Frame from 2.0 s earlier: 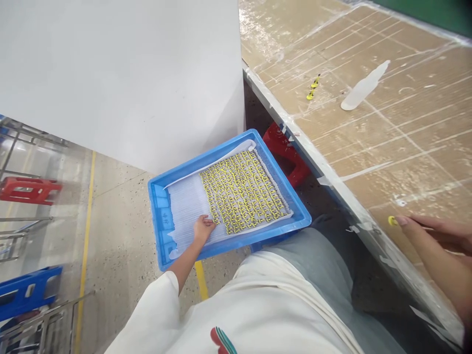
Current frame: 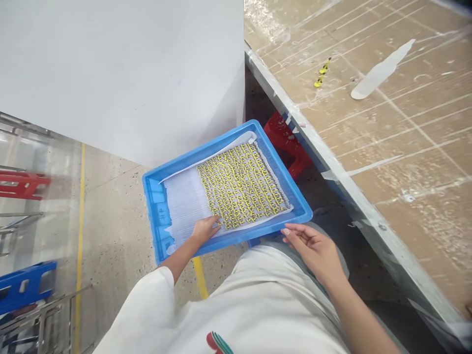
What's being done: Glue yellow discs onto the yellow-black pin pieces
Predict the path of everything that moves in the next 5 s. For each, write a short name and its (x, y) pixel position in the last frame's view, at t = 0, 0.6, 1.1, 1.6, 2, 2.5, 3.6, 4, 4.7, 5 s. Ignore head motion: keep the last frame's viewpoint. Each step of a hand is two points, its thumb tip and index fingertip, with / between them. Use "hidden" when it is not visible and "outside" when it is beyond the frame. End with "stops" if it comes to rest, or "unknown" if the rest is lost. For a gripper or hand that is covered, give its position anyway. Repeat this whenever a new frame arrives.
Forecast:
yellow-black pin piece with disc base: hidden hidden hidden outside outside outside (219, 215) (213, 223) hidden hidden
yellow-black pin piece with disc base: hidden hidden hidden outside outside outside (235, 224) (236, 219) stops
left hand: (219, 220)/(218, 217) (217, 220)/(217, 217) (218, 219)/(218, 216) (228, 215)/(225, 207) (233, 215)/(229, 205) (242, 213)/(239, 203) (221, 220)/(217, 208) (214, 231)/(215, 219) unknown
right hand: (285, 231)/(285, 227) (279, 233)/(280, 229) (279, 235)/(279, 231) outside outside outside (232, 218)/(233, 217) (236, 216)/(238, 214) stops

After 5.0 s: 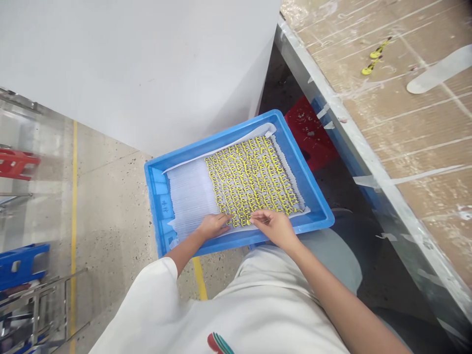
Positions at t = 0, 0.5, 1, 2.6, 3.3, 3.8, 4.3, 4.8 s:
yellow-black pin piece with disc base: (249, 219) (247, 218) (234, 220) (240, 221) hidden hidden hidden hidden
right hand: (251, 220)/(251, 216) (249, 218)/(250, 215) (234, 216)/(236, 213) (248, 225)/(242, 221) unknown

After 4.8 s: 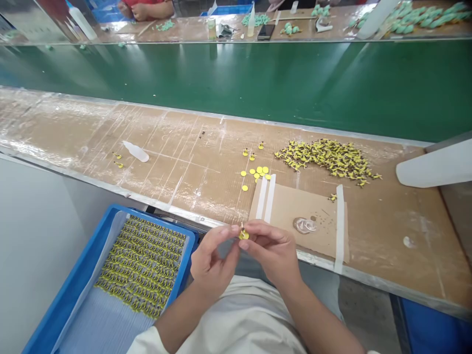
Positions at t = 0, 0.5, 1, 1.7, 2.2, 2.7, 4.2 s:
yellow-black pin piece with disc base: (243, 234) (239, 246) (247, 248) (250, 247) (271, 264) (271, 270) (318, 251)
left hand: (236, 246)/(226, 232) (235, 251)/(218, 226) (249, 260)/(233, 232) (251, 259)/(235, 236) (273, 274)/(267, 255) (274, 282)/(274, 267) (323, 254)/(318, 246)
right hand: (240, 244)/(246, 230) (245, 253)/(245, 236) (252, 251)/(253, 241) (259, 253)/(256, 236) (291, 273)/(285, 268) (294, 282)/(287, 282) (325, 255)/(319, 248)

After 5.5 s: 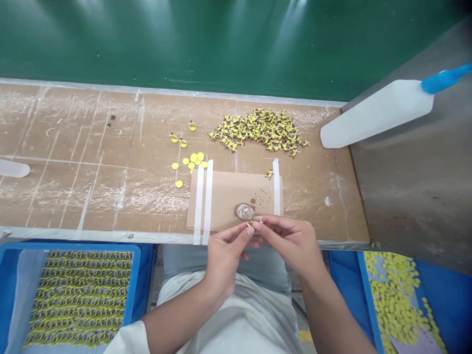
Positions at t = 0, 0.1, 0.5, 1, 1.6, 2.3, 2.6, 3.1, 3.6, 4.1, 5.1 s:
yellow-black pin piece with disc base: (253, 224) (252, 224) (253, 222) (253, 222) (253, 221) (255, 236) (253, 255) (252, 275) (251, 278) (251, 283) (255, 288)
left hand: (255, 227)/(255, 223) (254, 226)/(255, 223) (254, 224)/(255, 223) (255, 223)/(255, 223) (255, 222)/(256, 223) (256, 241)/(253, 231) (255, 266)/(251, 249) (254, 287)/(252, 272) (255, 291)/(255, 275) (256, 295)/(255, 278) (258, 299)/(262, 285)
right hand: (256, 226)/(253, 220) (256, 226)/(254, 219) (256, 222)/(254, 217) (256, 221)/(254, 218) (255, 220)/(253, 218) (261, 240)/(259, 233) (264, 261)/(262, 258) (266, 282)/(261, 283) (271, 289)/(260, 290) (271, 294)/(258, 294) (274, 298)/(260, 296)

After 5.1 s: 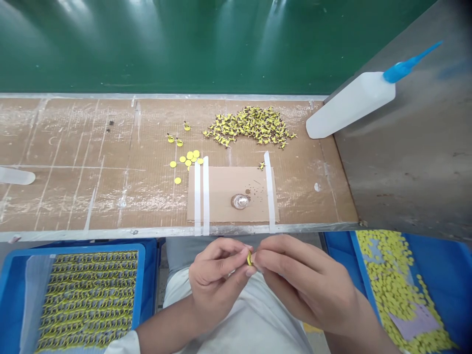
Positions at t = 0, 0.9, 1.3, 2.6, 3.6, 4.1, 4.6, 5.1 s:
yellow-black pin piece with disc base: (250, 260) (257, 283) (255, 321) outside (202, 341) (200, 328) (213, 311) (251, 324)
left hand: (253, 270)/(254, 253) (256, 294)/(258, 278) (264, 337)/(255, 306) outside/(180, 301) outside/(154, 268) (210, 349)/(160, 245) (217, 322)/(172, 242) (256, 331)/(200, 263)
right hand: (267, 267)/(254, 265) (274, 283)/(270, 291) (269, 322)/(270, 317) outside/(233, 331) (203, 332)/(189, 274) (200, 330)/(190, 265) (211, 320)/(201, 253) (248, 322)/(236, 253)

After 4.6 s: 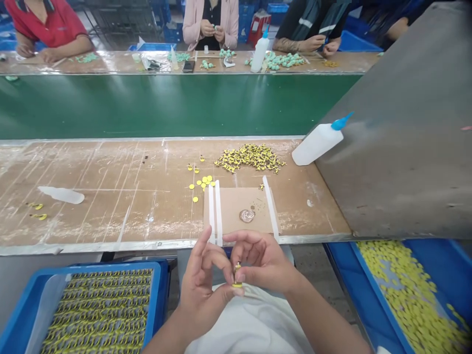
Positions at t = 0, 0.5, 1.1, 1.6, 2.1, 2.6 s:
yellow-black pin piece with disc base: (237, 277) (265, 279) (260, 290) (248, 297) (246, 303) (231, 272)
left hand: (240, 288)/(207, 230) (269, 291)/(230, 231) (262, 315)/(219, 243) (249, 310)/(209, 248) (251, 313)/(212, 249) (229, 279)/(215, 233)
right hand: (236, 285)/(225, 240) (262, 284)/(249, 238) (262, 301)/(255, 248) (252, 303)/(253, 296) (252, 304)/(253, 306) (249, 284)/(239, 284)

